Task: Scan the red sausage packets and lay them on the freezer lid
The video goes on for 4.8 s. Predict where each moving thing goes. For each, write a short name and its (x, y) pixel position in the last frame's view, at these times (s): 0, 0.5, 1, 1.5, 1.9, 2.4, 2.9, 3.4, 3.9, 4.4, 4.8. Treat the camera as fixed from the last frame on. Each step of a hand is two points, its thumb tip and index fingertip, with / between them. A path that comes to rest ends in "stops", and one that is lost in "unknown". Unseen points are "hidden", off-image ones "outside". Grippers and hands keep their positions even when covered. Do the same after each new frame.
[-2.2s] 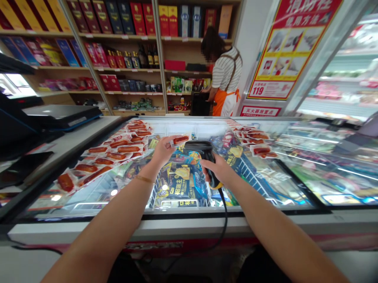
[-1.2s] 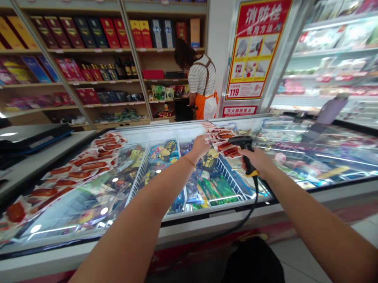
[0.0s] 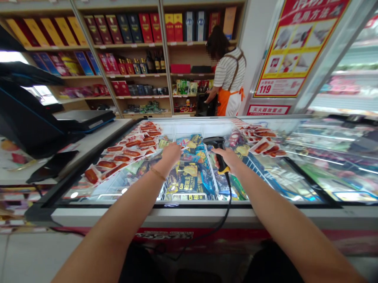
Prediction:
black and yellow barcode scanner: (218, 150) (213, 154) (210, 155) (206, 157) (206, 157) (257, 145) (313, 149) (258, 142) (218, 148) (221, 152) (216, 155)
red sausage packet: (181, 148) (184, 150) (184, 145) (184, 141) (184, 141) (210, 143) (265, 132) hidden hidden hidden hidden
left hand: (182, 152)/(180, 151) (178, 153)/(173, 152) (177, 144)/(176, 144) (175, 142)/(174, 141) (175, 142)/(174, 141) (203, 142)/(201, 142) (258, 132)/(257, 130) (202, 137)/(200, 135) (157, 143)/(155, 143) (193, 142)/(189, 143) (183, 152)/(180, 151)
right hand: (212, 150)/(216, 153) (206, 154)/(211, 157) (202, 158)/(206, 158) (200, 162)/(203, 161) (200, 163)/(203, 162) (248, 146)/(252, 148) (301, 148)/(306, 151) (249, 143)/(254, 144) (212, 147)/(217, 150) (214, 151)/(218, 155) (208, 156)/(213, 157)

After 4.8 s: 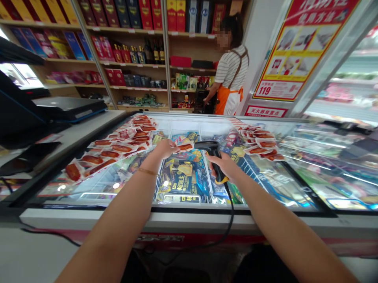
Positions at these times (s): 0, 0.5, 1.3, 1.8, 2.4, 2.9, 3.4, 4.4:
black and yellow barcode scanner: (213, 156) (213, 158) (210, 156) (210, 157) (230, 152) (315, 147) (278, 146) (218, 150)
red sausage packet: (184, 147) (187, 145) (187, 138) (187, 138) (196, 140) hidden hidden hidden
left hand: (178, 150)/(175, 149) (180, 150)/(178, 150) (178, 138)/(181, 141) (178, 139)/(181, 142) (188, 142)/(191, 144) unknown
right hand: (205, 157)/(210, 158) (204, 159)/(208, 160) (204, 162)/(206, 161) (204, 163)/(206, 161) (223, 153)/(226, 154) (300, 145)/(308, 150) (267, 144)/(272, 148) (209, 149)/(215, 153)

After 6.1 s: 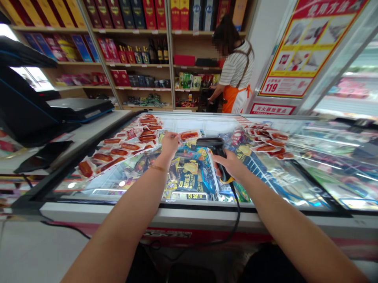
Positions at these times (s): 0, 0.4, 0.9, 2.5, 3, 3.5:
black and yellow barcode scanner: (217, 153) (213, 155) (214, 154) (255, 137) (223, 149) (224, 149)
red sausage packet: (190, 139) (187, 132) (187, 132) hidden hidden hidden
right hand: (210, 156)/(214, 157) (207, 162)/(211, 160) (208, 161)/(211, 160) (245, 135)/(250, 139) (213, 148)/(218, 151) (216, 148)/(219, 150)

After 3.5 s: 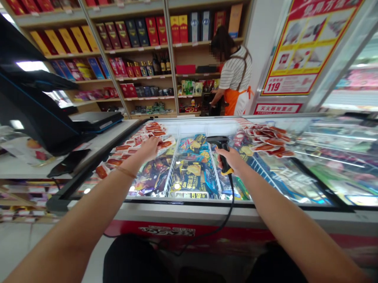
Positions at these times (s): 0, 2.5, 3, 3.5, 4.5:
black and yellow barcode scanner: (222, 150) (220, 154) (309, 143) (296, 142) (222, 149)
red sausage packet: hidden (197, 142) (248, 132) (251, 132) hidden
right hand: (215, 149)/(218, 151) (212, 156)/(216, 156) (294, 143)/(302, 147) (282, 141)/(289, 145) (215, 148)/(219, 151)

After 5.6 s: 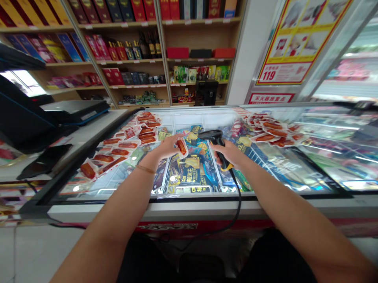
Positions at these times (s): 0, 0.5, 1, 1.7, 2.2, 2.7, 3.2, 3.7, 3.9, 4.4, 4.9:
black and yellow barcode scanner: (217, 145) (216, 145) (215, 145) (212, 147) (206, 147) (206, 146) (288, 133) (309, 133) (283, 132) (214, 133) (214, 141)
red sausage packet: (182, 147) (185, 143) (186, 143) (183, 132) (179, 125) (179, 126) (231, 121) hidden hidden hidden hidden
left hand: (180, 150)/(184, 137) (181, 145)/(178, 143) (181, 143)/(182, 136) (180, 139)/(178, 126) (175, 133)/(171, 120) (175, 134)/(170, 121) (227, 127)/(224, 117) unknown
right hand: (210, 146)/(213, 147) (209, 147)/(213, 148) (207, 148)/(211, 148) (205, 149)/(209, 149) (199, 154)/(199, 151) (200, 154)/(201, 152) (276, 133)/(280, 136) (295, 132)/(301, 136) (272, 131)/(276, 134) (207, 132)/(212, 136) (207, 141)/(211, 144)

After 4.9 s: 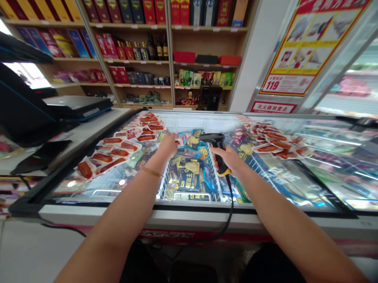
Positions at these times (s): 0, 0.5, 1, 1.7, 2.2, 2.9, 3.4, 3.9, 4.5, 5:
black and yellow barcode scanner: (217, 149) (219, 148) (220, 148) (216, 150) (207, 155) (210, 153) (283, 140) (306, 142) (216, 138) (214, 149)
red sausage packet: (178, 141) (200, 150) (197, 150) (189, 138) (186, 134) (186, 136) (231, 129) (261, 127) hidden hidden
left hand: (177, 144)/(178, 138) (191, 147)/(193, 135) (195, 154)/(190, 143) (181, 137)/(181, 138) (176, 135)/(176, 135) (177, 136)/(177, 137) (223, 128)/(222, 128) (258, 125)/(250, 120) (167, 136)/(163, 132) (151, 147)/(143, 141)
right hand: (210, 148)/(213, 151) (211, 148)/(215, 150) (212, 148)/(214, 150) (208, 152)/(211, 152) (201, 162)/(204, 159) (203, 159)/(207, 157) (270, 141)/(276, 144) (292, 140)/(298, 144) (208, 138)/(213, 141) (206, 150)/(209, 151)

